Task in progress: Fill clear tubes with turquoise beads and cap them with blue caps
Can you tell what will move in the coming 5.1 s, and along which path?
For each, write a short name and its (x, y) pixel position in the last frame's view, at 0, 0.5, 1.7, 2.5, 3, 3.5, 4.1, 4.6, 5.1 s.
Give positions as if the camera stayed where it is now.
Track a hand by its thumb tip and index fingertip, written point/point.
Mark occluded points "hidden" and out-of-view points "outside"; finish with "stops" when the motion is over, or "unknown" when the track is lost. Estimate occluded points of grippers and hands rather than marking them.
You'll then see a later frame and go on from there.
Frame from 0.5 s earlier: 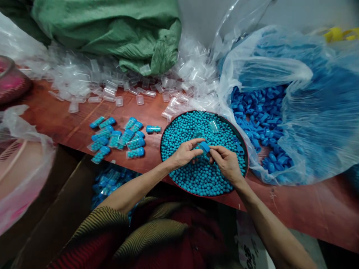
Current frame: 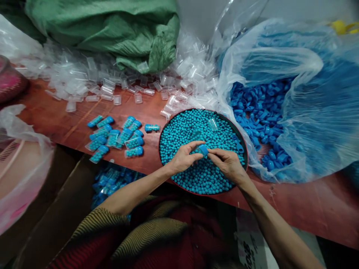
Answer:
bead-filled tube with blue cap: (202, 151) (203, 153) (202, 152) (133, 132) (137, 132) stops
clear plastic tube: hidden (198, 137) (198, 137) (198, 137) (198, 142) (196, 141) (196, 145) (200, 149) (195, 147)
left hand: (203, 156)/(206, 143) (206, 161)/(207, 144) (207, 159)/(207, 144) (143, 138)/(141, 128) (195, 146)/(198, 141) (197, 145)/(198, 141) (203, 148)/(201, 145) stops
right hand: (208, 156)/(202, 154) (210, 154)/(205, 153) (192, 168)/(203, 141) (205, 148)/(204, 140) (201, 147)/(197, 142) (239, 145)/(235, 146) (240, 154)/(229, 152) (207, 154)/(204, 153) (239, 153)/(234, 154)

